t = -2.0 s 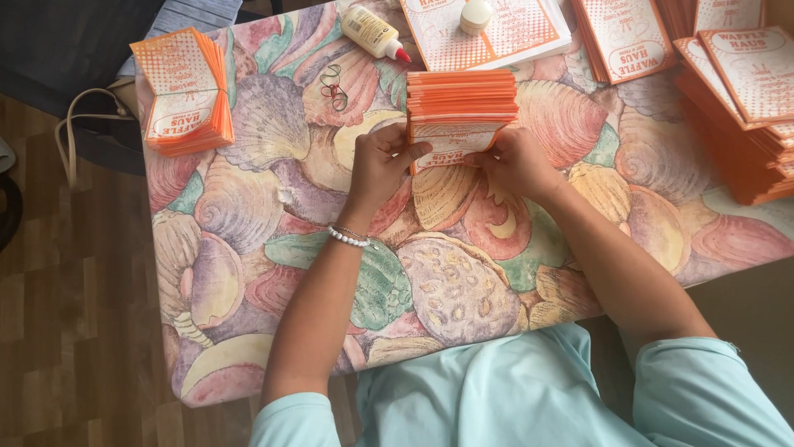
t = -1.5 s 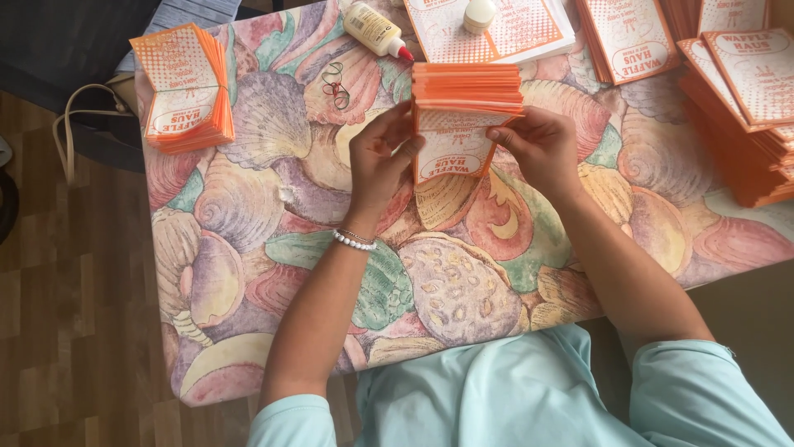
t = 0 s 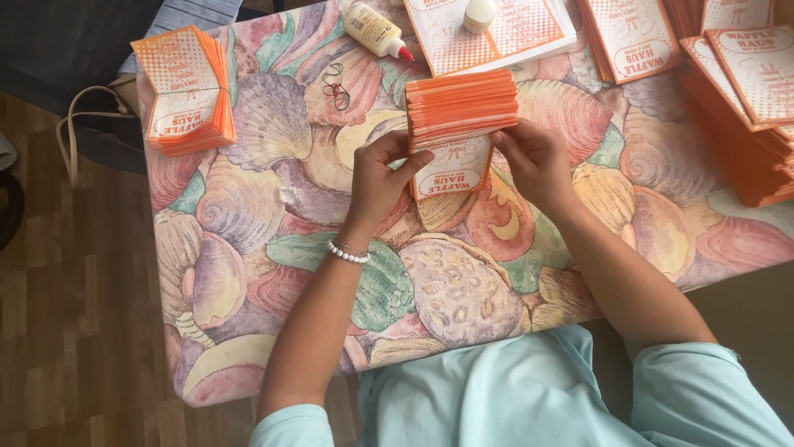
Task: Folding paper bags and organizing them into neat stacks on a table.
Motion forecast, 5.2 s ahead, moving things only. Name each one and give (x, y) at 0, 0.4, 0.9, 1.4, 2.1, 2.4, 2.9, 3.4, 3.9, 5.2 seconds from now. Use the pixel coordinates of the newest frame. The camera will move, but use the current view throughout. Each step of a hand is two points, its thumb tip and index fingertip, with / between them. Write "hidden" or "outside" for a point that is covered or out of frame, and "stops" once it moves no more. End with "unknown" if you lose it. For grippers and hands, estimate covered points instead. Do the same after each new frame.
bundle of folded orange paper bags: (459, 129) (332, 63) (280, 82) (284, 75) (277, 78) stops
printed Waffle Haus paper sheets: (484, 19) (484, 19) (484, 19) (484, 19) (484, 19) (484, 19) (484, 10) (483, 13) (474, 17) (428, 17)
left hand: (435, 157)/(429, 138) (315, 70)/(294, 75) (273, 51)/(212, 41) (326, 75)/(231, 20) (324, 72)/(226, 25) (347, 21)/outside (462, 59)/(430, 17) (439, 58)/(448, 64) (449, 41)/(450, 37) outside/(372, 8)
right hand: (491, 131)/(482, 127) (526, 114)/(518, 97) (549, 59)/(560, 34) (407, 93)/(406, 59) (346, 80)/(343, 64) (481, 73)/(474, 48) (503, 32)/(500, 30) (476, 65)/(472, 51) (477, 53)/(478, 44) (500, 48)/outside

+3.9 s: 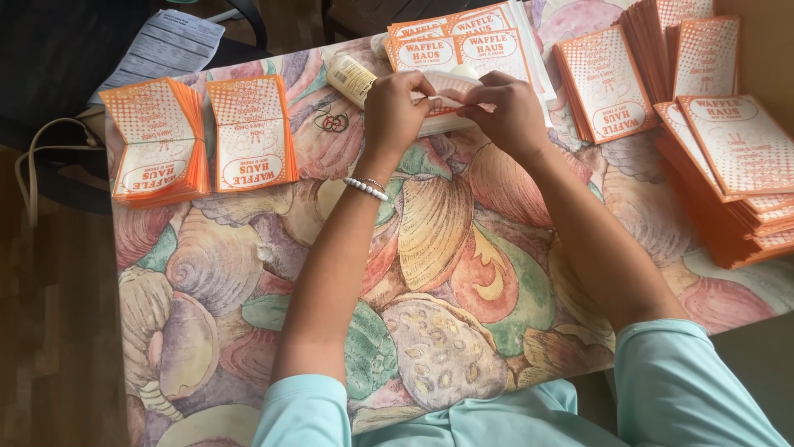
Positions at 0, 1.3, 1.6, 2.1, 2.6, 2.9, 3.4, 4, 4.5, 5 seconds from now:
printed Waffle Haus paper sheets: (457, 75) (412, 92) (410, 163) (423, 189) (420, 196) (424, 196) (425, 194) (416, 209) (454, 305) (454, 289)
left hand: (431, 98)/(433, 96) (343, 79)/(353, 85) (313, 153)/(322, 165) (357, 210)/(350, 191) (329, 223)/(335, 212) (336, 222)/(341, 208) (340, 221)/(349, 213) (340, 226)/(347, 220) (381, 281)/(360, 249) (379, 247)/(382, 243)
right hand: (459, 109)/(461, 100) (484, 126)/outside (480, 151)/(490, 142) (474, 187)/(483, 172) (475, 204)/(486, 178) (471, 206)/(480, 180) (474, 202)/(484, 181) (395, 206)/(407, 168) (435, 238)/(426, 234) (428, 240)/(428, 236)

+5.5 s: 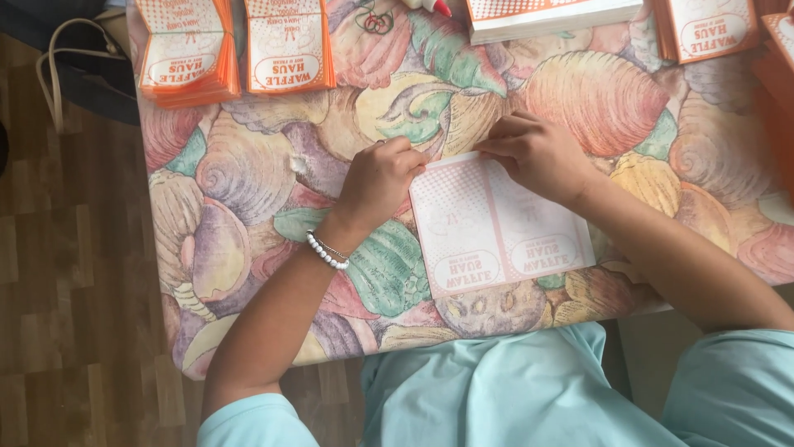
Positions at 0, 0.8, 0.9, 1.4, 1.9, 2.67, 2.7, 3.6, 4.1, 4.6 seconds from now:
left hand: (422, 168)/(424, 165) (420, 169)/(425, 167) (428, 171)/(434, 169) (430, 177)/(420, 186) (431, 178)/(421, 186) (430, 175)/(422, 184) (430, 174)/(422, 185) (441, 209)/(442, 166) (443, 204)/(459, 167) (444, 202)/(470, 167)
right hand: (482, 154)/(479, 150) (494, 164)/(497, 168) (490, 170)/(487, 167) (486, 174)/(482, 168) (488, 178)/(463, 168) (491, 173)/(459, 166) (491, 173)/(459, 166) (496, 168)/(498, 167) (541, 158)/(543, 161) (542, 158)/(547, 163)

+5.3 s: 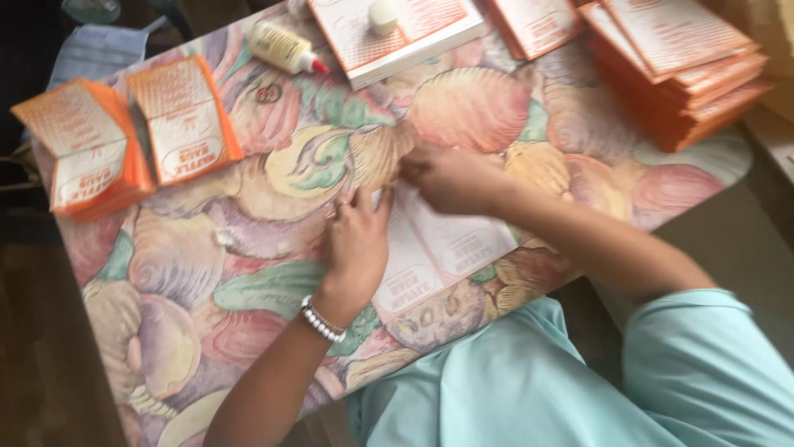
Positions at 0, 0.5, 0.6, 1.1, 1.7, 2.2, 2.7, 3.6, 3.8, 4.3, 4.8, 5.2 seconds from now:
printed Waffle Haus paper sheets: (428, 246) (425, 239) (426, 240) (420, 236) (425, 234) (426, 234) (449, 167) (384, 173) (396, 204) (397, 219) stops
left hand: (369, 222)/(385, 191) (354, 232)/(362, 199) (356, 231)/(365, 199) (358, 232)/(364, 200) (404, 205)/(391, 179) (419, 200)/(398, 162) (412, 174)/(400, 172) (367, 194)/(376, 198) (321, 213)/(321, 187) (332, 223)/(319, 198) (331, 222)/(304, 185) (332, 223)/(311, 190)
right hand: (416, 184)/(412, 181) (428, 180)/(429, 183) (394, 204)/(393, 207) (429, 176)/(430, 177) (453, 165)/(455, 169) (482, 121)/(461, 111) (497, 84)/(484, 90) (306, 135)/(317, 145) (313, 142)/(322, 144) (320, 175)/(315, 169) (323, 181)/(321, 178) (339, 177)/(338, 181)

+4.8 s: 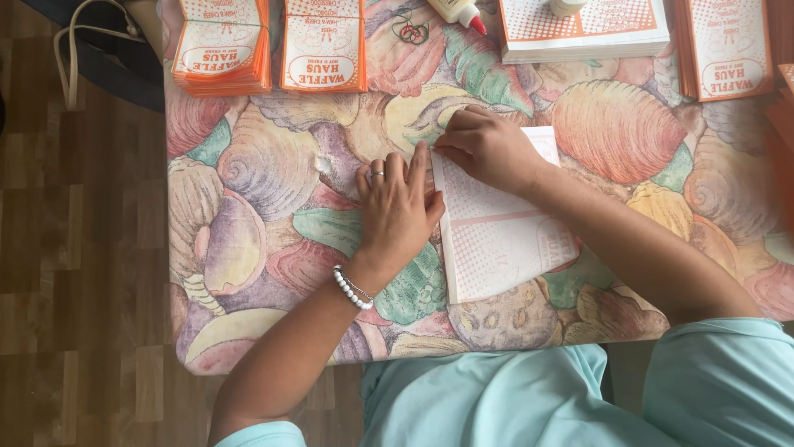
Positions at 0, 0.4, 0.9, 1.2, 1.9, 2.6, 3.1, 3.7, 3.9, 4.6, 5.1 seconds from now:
left hand: (435, 194)/(426, 147) (436, 195)/(429, 154) (436, 195)/(430, 154) (436, 195)/(428, 156) (435, 193)/(429, 157) (440, 193)/(457, 147) (439, 185)/(457, 147) (442, 186)/(460, 148) (442, 180)/(463, 143) (455, 181)/(473, 148) (457, 180)/(476, 146)
right hand: (441, 149)/(440, 145) (461, 152)/(457, 155) (461, 159)/(465, 164) (459, 159)/(456, 160) (460, 158)/(449, 158) (474, 153)/(478, 158) (538, 144)/(528, 148) (528, 157)/(508, 150) (528, 155)/(507, 151) (536, 158)/(534, 155) (573, 150)/(560, 152)

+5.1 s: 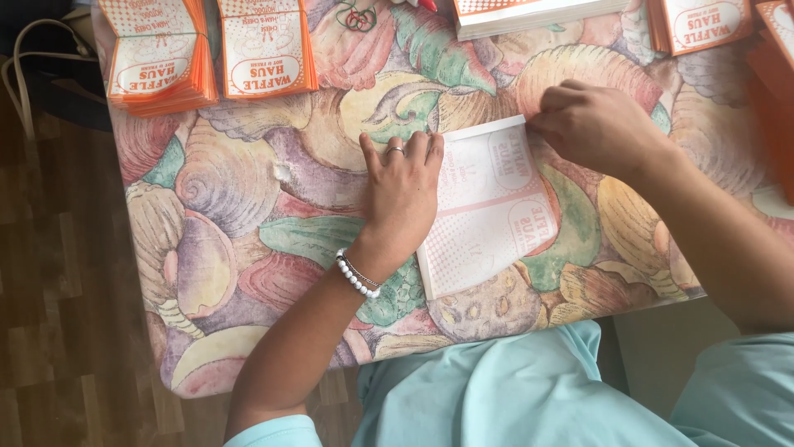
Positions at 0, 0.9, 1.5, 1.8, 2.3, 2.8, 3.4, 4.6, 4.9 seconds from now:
printed Waffle Haus paper sheets: (476, 209) (475, 208) (477, 207) (476, 207) (477, 212) (506, 154) (515, 147) (520, 139) (541, 150)
left hand: (421, 174)/(435, 136) (425, 176)/(436, 139) (421, 162)/(438, 136) (434, 161)/(437, 138) (434, 171)/(431, 136) (449, 137)/(403, 84) (435, 157)/(434, 144) (494, 147)/(442, 49) (504, 153)/(503, 125)
right hand: (540, 126)/(527, 130) (527, 143)/(518, 117) (532, 137)/(526, 136) (495, 146)/(489, 146) (547, 111)/(555, 81) (528, 137)/(538, 116) (542, 133)/(551, 106) (515, 129)/(533, 60) (539, 134)/(563, 90)

